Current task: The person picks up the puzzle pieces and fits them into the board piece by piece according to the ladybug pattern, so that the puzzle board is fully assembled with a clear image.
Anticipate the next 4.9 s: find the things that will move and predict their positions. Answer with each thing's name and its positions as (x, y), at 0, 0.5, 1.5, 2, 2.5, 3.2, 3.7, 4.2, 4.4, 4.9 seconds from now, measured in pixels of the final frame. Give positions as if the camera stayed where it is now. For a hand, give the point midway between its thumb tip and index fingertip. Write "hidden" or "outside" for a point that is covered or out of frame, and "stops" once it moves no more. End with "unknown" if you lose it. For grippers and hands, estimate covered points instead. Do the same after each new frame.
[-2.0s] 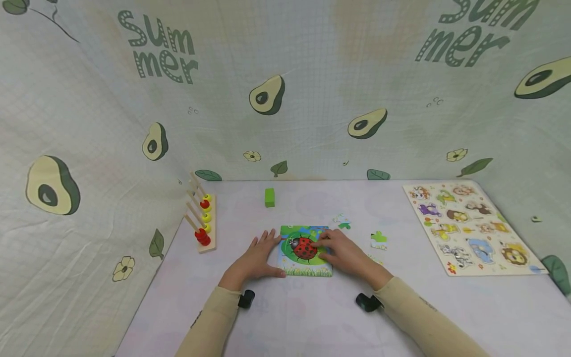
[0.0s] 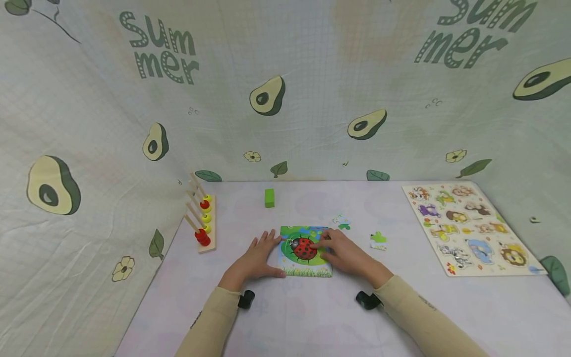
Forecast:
right hand: (318, 255) (320, 254) (342, 247) (357, 249) (357, 241) (348, 224) (347, 224) stops

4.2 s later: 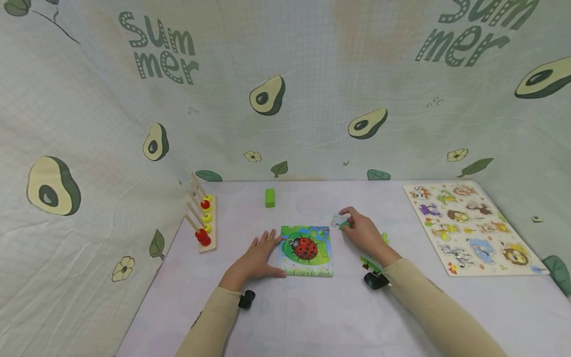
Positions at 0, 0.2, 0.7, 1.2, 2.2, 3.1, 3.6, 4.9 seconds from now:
pale blue and green puzzle piece: (340, 220) (339, 220) (338, 225) (333, 229) (313, 247) (291, 258) stops
right hand: (345, 222) (344, 220) (344, 223) (338, 226) (317, 243) (293, 255) (288, 258) (289, 260)

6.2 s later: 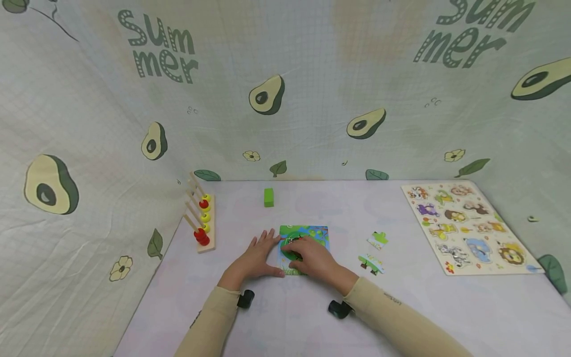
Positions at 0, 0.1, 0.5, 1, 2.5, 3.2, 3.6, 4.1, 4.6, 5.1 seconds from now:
green puzzle piece with dark tabs: (370, 265) (370, 265) (370, 265) (370, 265) (370, 265) (369, 261) (368, 257) (364, 245) (359, 244) (351, 247)
right hand: (287, 262) (286, 262) (287, 260) (300, 253) (364, 258) (367, 263) (367, 258) (371, 240) (366, 243) (358, 246)

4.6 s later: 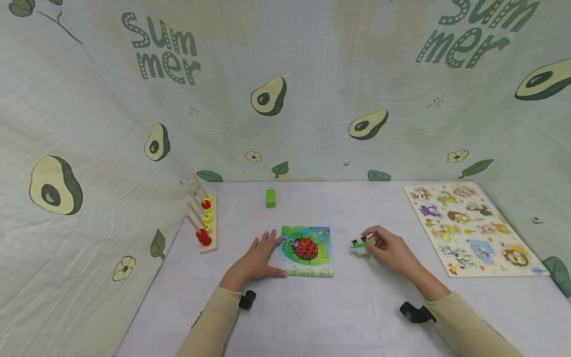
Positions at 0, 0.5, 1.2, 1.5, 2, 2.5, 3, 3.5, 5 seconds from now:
green puzzle piece with dark tabs: (361, 245) (353, 248) (333, 252) (324, 255) (311, 261) (307, 263) stops
right hand: (369, 244) (360, 247) (341, 252) (332, 255) (316, 261) (309, 265) (309, 266) (304, 269) (309, 263)

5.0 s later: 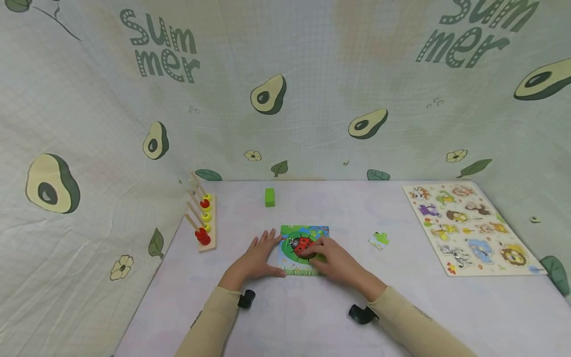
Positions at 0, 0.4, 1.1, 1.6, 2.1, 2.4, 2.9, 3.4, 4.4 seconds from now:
lime green and white puzzle piece: (379, 240) (379, 240) (379, 240) (381, 239) (380, 239) (379, 239) (375, 239) (374, 237) (361, 243)
right hand: (308, 262) (324, 254) (360, 245) (380, 240) (382, 239) (380, 241) (379, 238) (379, 233) (366, 243)

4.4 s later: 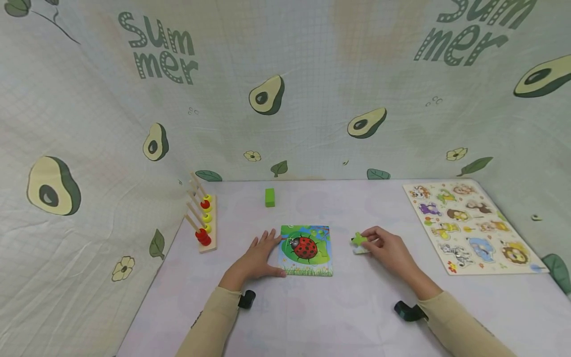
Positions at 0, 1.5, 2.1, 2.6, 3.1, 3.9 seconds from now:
lime green and white puzzle piece: (360, 243) (326, 258) (321, 262) stops
right hand: (366, 242) (331, 259) (326, 264) stops

